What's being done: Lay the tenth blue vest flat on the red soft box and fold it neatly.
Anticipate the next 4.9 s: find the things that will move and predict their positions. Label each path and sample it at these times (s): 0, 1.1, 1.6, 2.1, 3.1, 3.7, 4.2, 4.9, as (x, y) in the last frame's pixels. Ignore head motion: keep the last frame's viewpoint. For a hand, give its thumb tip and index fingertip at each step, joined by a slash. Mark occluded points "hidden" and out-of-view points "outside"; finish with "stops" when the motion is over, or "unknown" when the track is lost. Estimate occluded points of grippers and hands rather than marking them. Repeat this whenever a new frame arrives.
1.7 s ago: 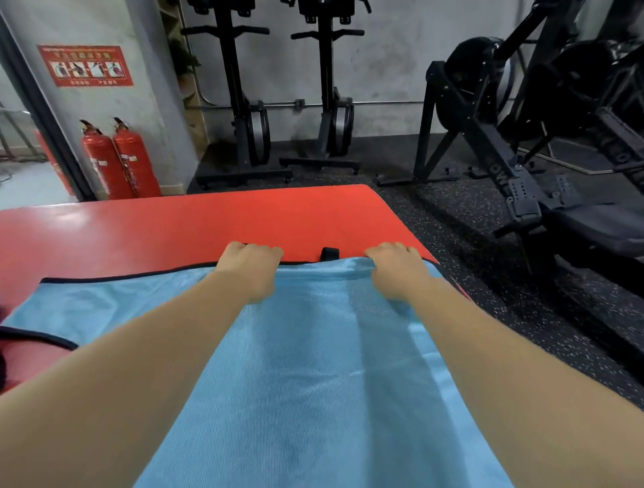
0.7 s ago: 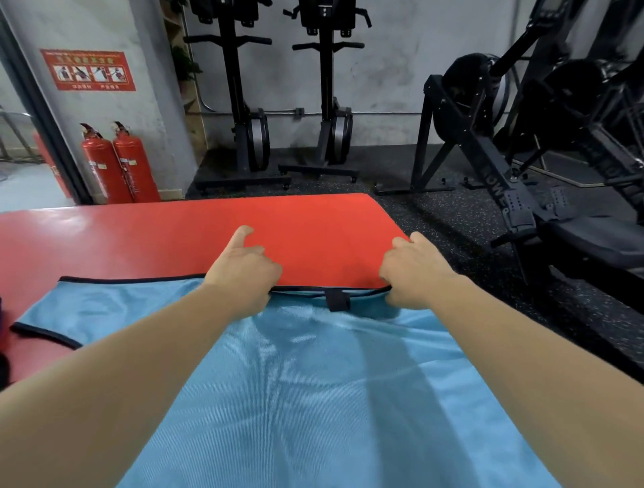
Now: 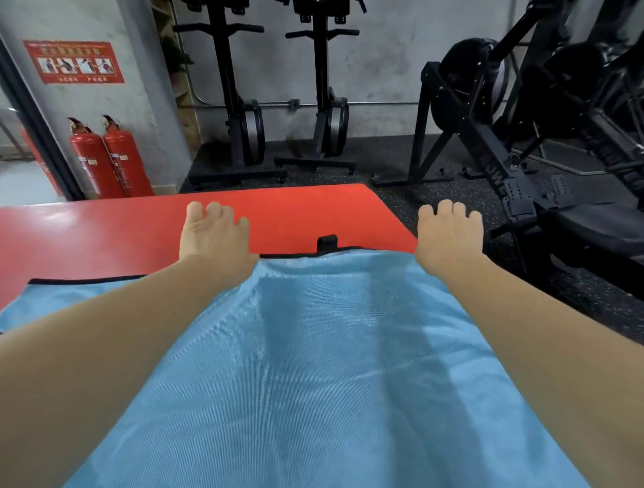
light blue vest with black trim: (317, 352) (287, 384) (287, 384) (287, 384) (287, 384) (287, 384) (287, 384) (291, 372)
left hand: (258, 247)/(235, 232) (307, 304)/(274, 267) (244, 295)/(220, 256) outside/(190, 382) outside (286, 435)/(271, 358) (236, 282)/(229, 269) (226, 272)/(212, 266)
right hand: (428, 242)/(429, 218) (306, 290)/(328, 256) (304, 292)/(328, 256) (369, 374)/(400, 321) outside/(453, 485) (283, 400)/(316, 329) (368, 270)/(373, 263) (362, 263)/(371, 263)

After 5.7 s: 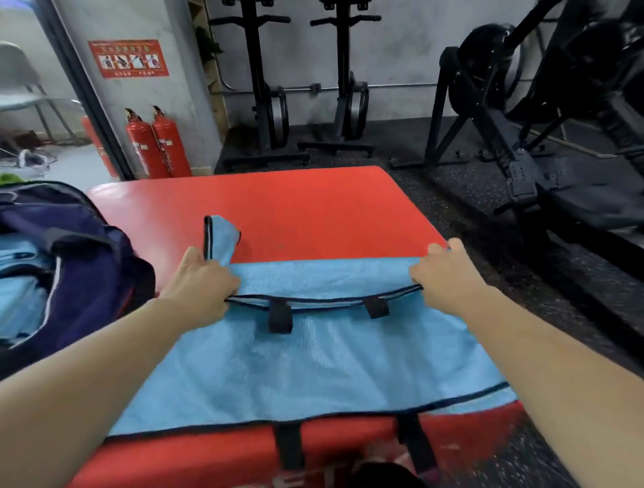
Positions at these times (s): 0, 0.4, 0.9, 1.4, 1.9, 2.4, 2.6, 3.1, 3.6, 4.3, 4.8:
light blue vest with black trim: (322, 337) (323, 342) (320, 348) (327, 357) (324, 355) (334, 348) (334, 348) (334, 348) (353, 349) (354, 319) (337, 312)
left hand: (221, 292)/(222, 293) (209, 301)/(212, 297) (200, 377)/(202, 362) (202, 420)/(197, 404) (283, 376)/(286, 356) (349, 358)/(339, 317) (357, 368)/(339, 321) (366, 377)/(341, 320) (296, 301)/(313, 286) (294, 270)/(292, 271) (312, 331)/(303, 297)
right hand: (428, 280)/(418, 281) (450, 294)/(440, 294) (475, 347)/(466, 338) (489, 377)/(481, 359) (412, 369)/(418, 358) (449, 393)/(463, 395) (485, 390)/(491, 352) (440, 328)/(449, 293) (480, 287)/(488, 264) (472, 260)/(466, 252) (327, 324)/(354, 294)

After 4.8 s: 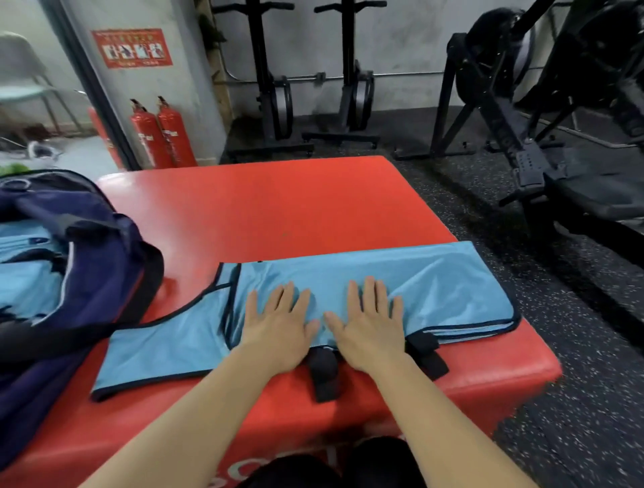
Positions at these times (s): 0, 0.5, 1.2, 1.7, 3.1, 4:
light blue vest with black trim: (337, 297) (321, 308) (304, 315) (299, 316) (307, 307) (296, 317)
left hand: (313, 315)/(305, 283) (214, 344)/(220, 307) (101, 358)/(110, 341) (85, 349)/(84, 356) (234, 263)/(231, 263) (231, 355)/(224, 304)
right hand: (328, 308)/(355, 281) (294, 315)/(317, 291) (260, 350)/(265, 319) (246, 371)/(259, 352) (244, 387)/(239, 384) (272, 380)/(288, 353)

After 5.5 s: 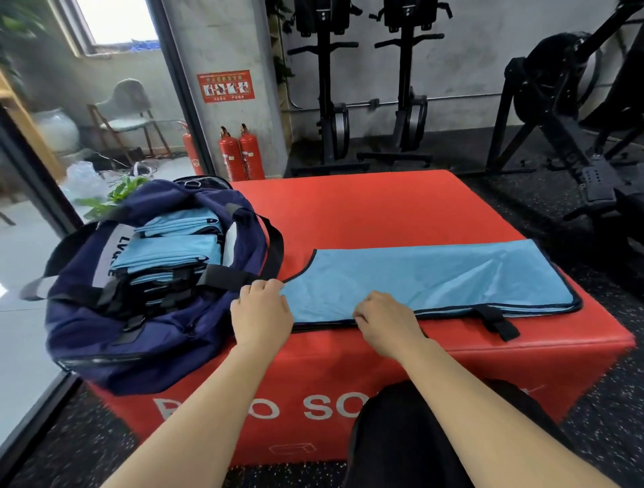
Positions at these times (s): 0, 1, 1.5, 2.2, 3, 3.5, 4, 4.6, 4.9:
light blue vest with black trim: (402, 282) (406, 284) (415, 286) (462, 282) (475, 274) (479, 281) (480, 279) (483, 282) (493, 280)
left hand: (280, 295)/(278, 282) (258, 313)/(253, 315) (277, 266)/(270, 261) (401, 281)/(376, 251) (419, 308)/(435, 251) (427, 314)/(427, 280) (422, 314)/(418, 304) (427, 321)/(425, 310) (431, 319)/(429, 311)
right hand: (359, 309)/(354, 310) (377, 323)/(355, 320) (365, 319)/(355, 303) (415, 254)/(425, 251) (554, 277)/(551, 275) (569, 290)/(567, 285) (566, 286)/(564, 284) (576, 292)/(580, 280) (458, 273)/(453, 264)

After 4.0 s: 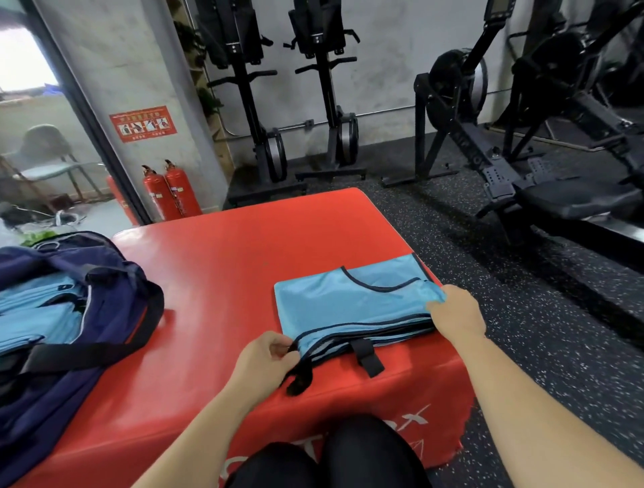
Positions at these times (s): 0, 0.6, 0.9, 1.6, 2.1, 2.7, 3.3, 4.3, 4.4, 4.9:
left hand: (295, 356)/(292, 345) (302, 361)/(297, 351) (304, 360)/(299, 352) (301, 373)/(311, 346) (284, 373)/(289, 362) (314, 297)/(315, 295) (350, 330)/(328, 299) (347, 343)/(326, 296) (350, 339)/(329, 297) (378, 337)/(363, 293)
right hand: (435, 300)/(436, 298) (444, 305)/(449, 291) (326, 306)/(328, 294) (287, 339)/(309, 299) (284, 335)/(312, 300) (312, 336)/(314, 301) (411, 310)/(406, 296) (425, 324)/(416, 323) (434, 323)/(423, 321) (375, 290)/(379, 290)

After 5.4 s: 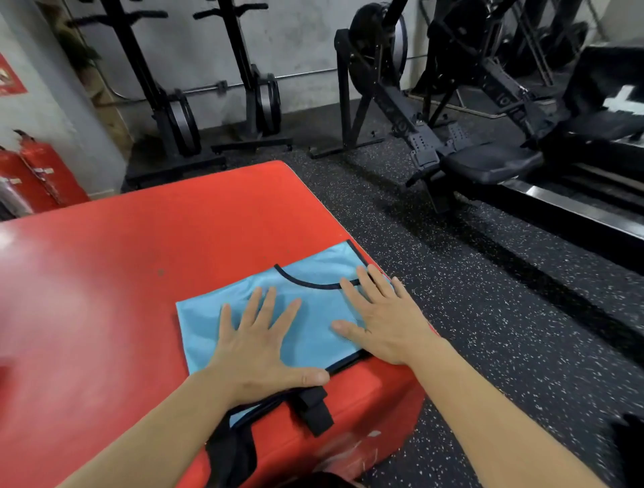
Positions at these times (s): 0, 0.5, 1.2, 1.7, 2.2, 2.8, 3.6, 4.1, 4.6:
light blue vest with black trim: (292, 322) (292, 322) (303, 310) (271, 302) (227, 329) (206, 335) (226, 355) (221, 350) (227, 347)
left hand: (327, 376)/(299, 292) (298, 277)/(271, 257) (344, 244)/(342, 247) (277, 224)/(278, 226) (170, 319)/(194, 306) (222, 331)/(244, 338) (253, 347)/(233, 359) (248, 336)/(228, 341) (273, 366)/(246, 357)
right hand: (336, 322)/(340, 274) (335, 319)/(343, 272) (365, 283)/(386, 245) (353, 259)/(374, 257) (244, 406)/(235, 380) (204, 406)/(226, 361) (320, 345)/(317, 328) (284, 327)/(305, 310) (312, 341)/(304, 334)

